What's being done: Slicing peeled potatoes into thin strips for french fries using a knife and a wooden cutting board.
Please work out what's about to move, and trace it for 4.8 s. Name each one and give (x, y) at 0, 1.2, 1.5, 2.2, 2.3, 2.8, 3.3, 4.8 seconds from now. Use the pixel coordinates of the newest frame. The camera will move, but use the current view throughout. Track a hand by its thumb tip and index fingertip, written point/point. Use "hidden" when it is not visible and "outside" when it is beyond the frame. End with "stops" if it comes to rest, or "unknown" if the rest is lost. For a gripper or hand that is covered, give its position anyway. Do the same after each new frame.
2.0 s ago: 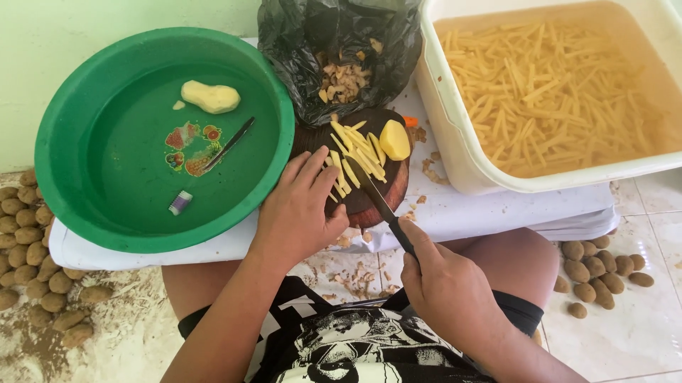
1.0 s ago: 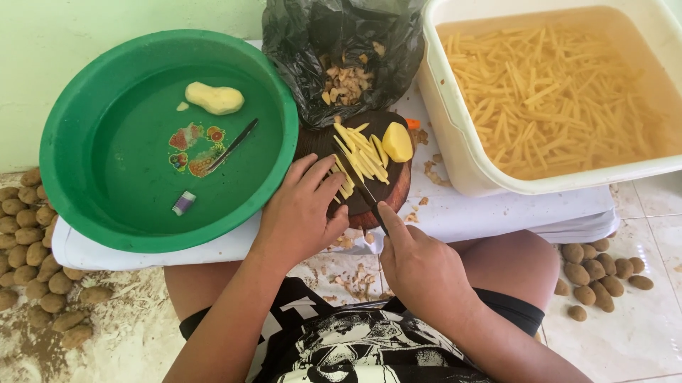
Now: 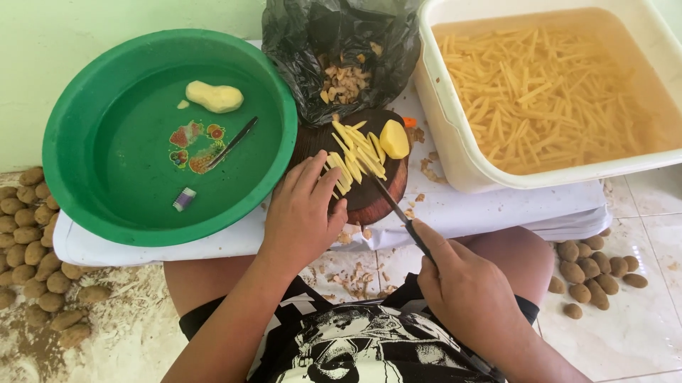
black-handled kitchen knife: (402, 216) (408, 195) (417, 196) (444, 192) (446, 190) (441, 186) (378, 216) (378, 208)
left hand: (340, 203)/(337, 169) (346, 205)/(347, 185) (343, 220)/(341, 194) (370, 137)/(372, 138) (367, 134)/(371, 137) (368, 131)/(360, 134) (308, 195)/(311, 189) (347, 208)/(335, 190)
right hand: (430, 266)/(422, 221) (432, 243)/(431, 203) (444, 245)/(443, 209) (462, 240)/(470, 206) (461, 239)/(469, 203) (457, 224)/(457, 192) (408, 264)/(402, 228) (405, 249)/(396, 216)

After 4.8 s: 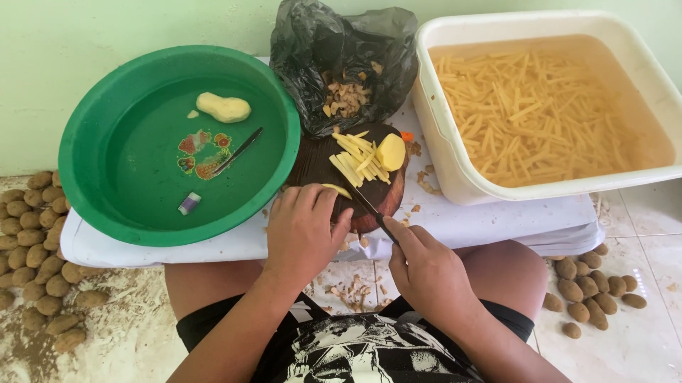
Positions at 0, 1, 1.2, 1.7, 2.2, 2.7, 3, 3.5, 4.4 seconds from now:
black-handled kitchen knife: (374, 212) (362, 215) (360, 213) (359, 213) (358, 213) (354, 209) (367, 222) (372, 215) (361, 210)
left hand: (345, 211)/(334, 193) (332, 202)/(327, 187) stops
right hand: (400, 251)/(392, 220) (387, 259)/(381, 226) (389, 259)/(381, 225) (388, 260)/(382, 228) (390, 259)/(382, 228) (380, 254)/(376, 221) (396, 268)/(391, 232) (398, 262)/(392, 225) (387, 255)/(382, 221)

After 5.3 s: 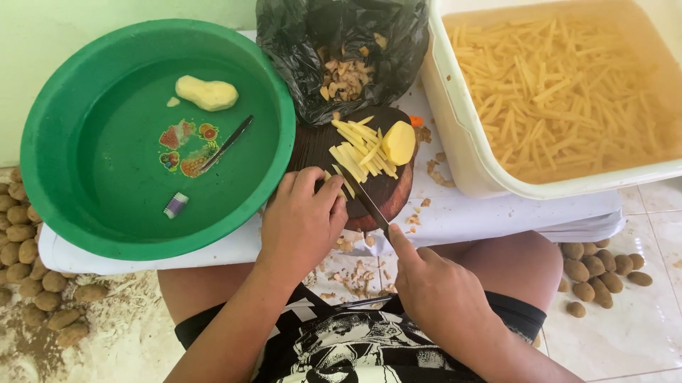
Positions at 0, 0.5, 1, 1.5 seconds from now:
black-handled kitchen knife: (374, 212) (404, 240) (380, 225) (365, 219)
left hand: (336, 197)/(339, 178) (337, 199)/(339, 180) (337, 202)/(331, 186) (331, 199)/(328, 188)
right hand: (403, 270)/(400, 227) (443, 295)/(434, 251) (412, 274)/(406, 233) (399, 276)/(391, 228)

